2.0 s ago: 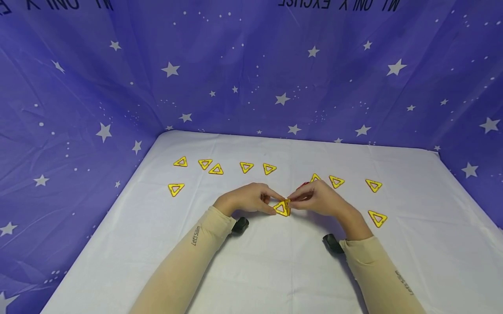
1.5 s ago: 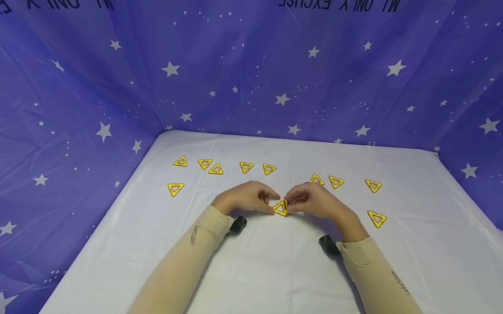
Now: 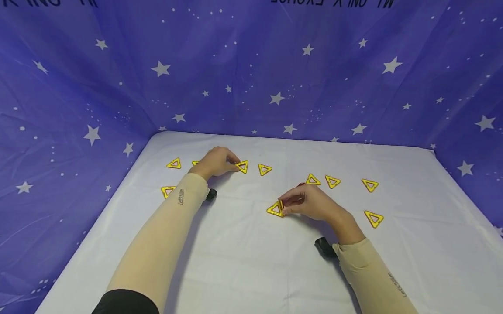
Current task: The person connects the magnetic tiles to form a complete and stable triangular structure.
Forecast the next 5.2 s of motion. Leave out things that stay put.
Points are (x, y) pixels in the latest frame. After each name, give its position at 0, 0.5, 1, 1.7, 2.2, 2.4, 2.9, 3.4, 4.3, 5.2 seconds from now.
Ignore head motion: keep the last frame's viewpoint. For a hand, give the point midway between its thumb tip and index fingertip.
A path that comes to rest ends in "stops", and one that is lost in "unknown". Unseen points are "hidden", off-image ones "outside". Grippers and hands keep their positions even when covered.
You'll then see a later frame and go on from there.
yellow and red triangular magnetic tile: (243, 167) (247, 170) (265, 193) (272, 202) stops
yellow and red triangular magnetic tile: (332, 181) (332, 181) (332, 181) (332, 181) (332, 181) (332, 181) (332, 181) (332, 181) (331, 183) (321, 179)
left hand: (238, 167) (246, 167) (267, 190) (272, 200) (271, 200) stops
right hand: (280, 209) (279, 208) (279, 205) (278, 204) (279, 208) (282, 206) (298, 193) (341, 180) (338, 186) (326, 175)

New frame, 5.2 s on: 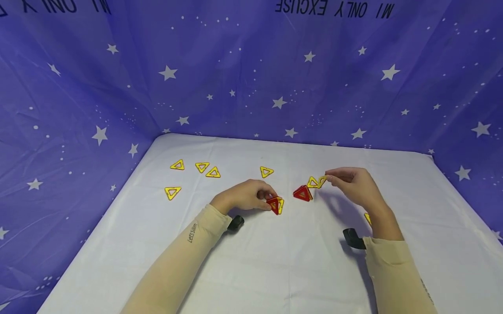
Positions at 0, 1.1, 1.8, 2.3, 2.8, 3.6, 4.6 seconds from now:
yellow and red triangular magnetic tile: (322, 181) (284, 205) (283, 205) (282, 204) (283, 203) (287, 200) (288, 199)
left hand: (273, 205) (273, 205) (273, 205) (274, 205) (273, 206) (251, 191) (215, 173)
right hand: (326, 177) (286, 201) (281, 205) (278, 206) (278, 208) (281, 205) (282, 203)

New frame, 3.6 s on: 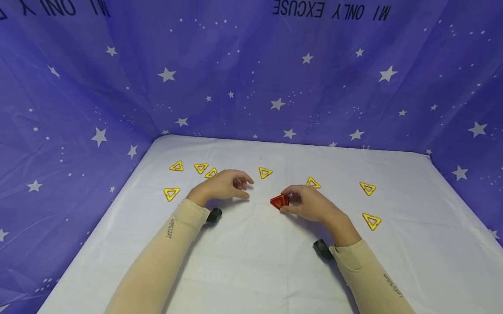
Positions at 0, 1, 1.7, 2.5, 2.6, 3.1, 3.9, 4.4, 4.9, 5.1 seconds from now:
yellow and red triangular magnetic tile: (211, 173) (211, 173) (213, 175) (227, 177) (231, 179) (263, 202) (281, 220) stops
left hand: (250, 191) (214, 174) (213, 175) (226, 179) (232, 181) (263, 205) (280, 224) (275, 222) stops
right hand: (280, 205) (281, 204) (283, 201) (283, 200) (283, 200) (284, 199) (284, 198) (296, 189) (324, 185) (322, 187)

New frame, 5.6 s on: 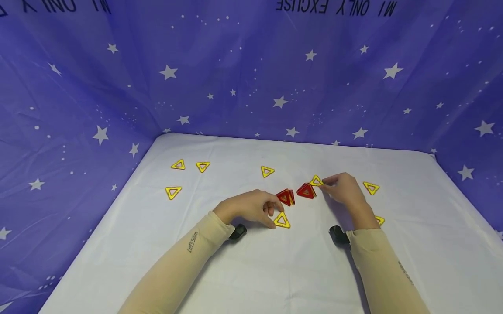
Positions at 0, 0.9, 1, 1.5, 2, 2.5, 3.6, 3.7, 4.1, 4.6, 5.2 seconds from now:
yellow and red triangular magnetic tile: (317, 181) (321, 186) (315, 194) (296, 217) (291, 218) (288, 216) stops
yellow and red triangular magnetic tile: (203, 166) (203, 166) (203, 166) (203, 166) (203, 166) (203, 166) (203, 166) (203, 167) (205, 166) (214, 165) (258, 192)
left hand: (277, 222) (278, 221) (279, 221) (280, 220) (281, 220) (280, 218) (198, 164) (198, 165) (199, 167) (211, 160) (257, 190)
right hand: (321, 186) (323, 186) (318, 193) (296, 215) (290, 219) (288, 219) (285, 222) stops

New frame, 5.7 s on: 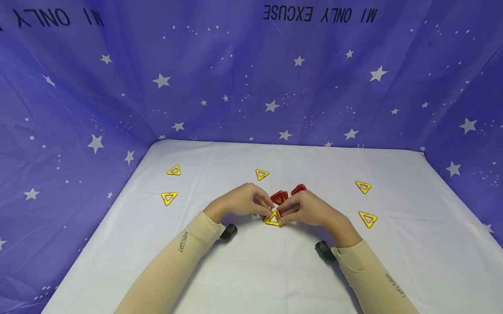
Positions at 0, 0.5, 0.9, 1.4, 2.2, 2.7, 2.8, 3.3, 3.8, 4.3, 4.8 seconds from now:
yellow and red triangular magnetic tile: (363, 187) (363, 187) (363, 187) (363, 187) (363, 187) (361, 187) (361, 186) (347, 185) (308, 206) (281, 218) (277, 218)
left hand: (270, 213) (270, 215) (268, 216) (271, 218) (268, 225) (268, 225) (268, 226) (268, 225) (268, 221) stops
right hand: (277, 220) (275, 217) (279, 217) (319, 193) (371, 182) (368, 189) (368, 189) (353, 186) (313, 207) (287, 219) (277, 222)

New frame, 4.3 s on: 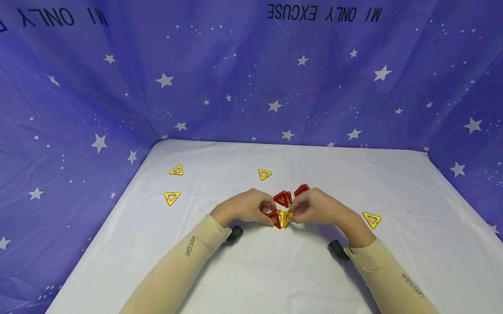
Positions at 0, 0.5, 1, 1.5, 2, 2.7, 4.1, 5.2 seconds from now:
yellow and red triangular magnetic tile: (281, 219) (279, 218) (277, 214) (278, 211) (277, 211) (280, 208) (284, 203) (284, 202)
yellow and red triangular magnetic tile: (277, 216) (277, 216) (276, 212) (277, 209) (277, 209) (280, 207) (284, 201) (284, 200)
yellow and red triangular magnetic tile: (274, 219) (276, 218) (274, 214) (274, 211) (274, 211) (277, 209) (281, 203) (280, 202)
yellow and red triangular magnetic tile: (286, 219) (282, 218) (281, 212) (283, 209) (282, 209) (285, 208) (290, 202) (288, 202)
yellow and red triangular magnetic tile: (172, 197) (172, 197) (172, 197) (172, 197) (172, 197) (172, 196) (264, 222) (268, 224)
left hand: (273, 221) (274, 221) (275, 216) (274, 212) (203, 198) (171, 200) (262, 225) (227, 192)
right hand: (291, 220) (281, 222) (279, 216) (279, 214) (276, 215) (280, 212) (284, 206) (277, 206)

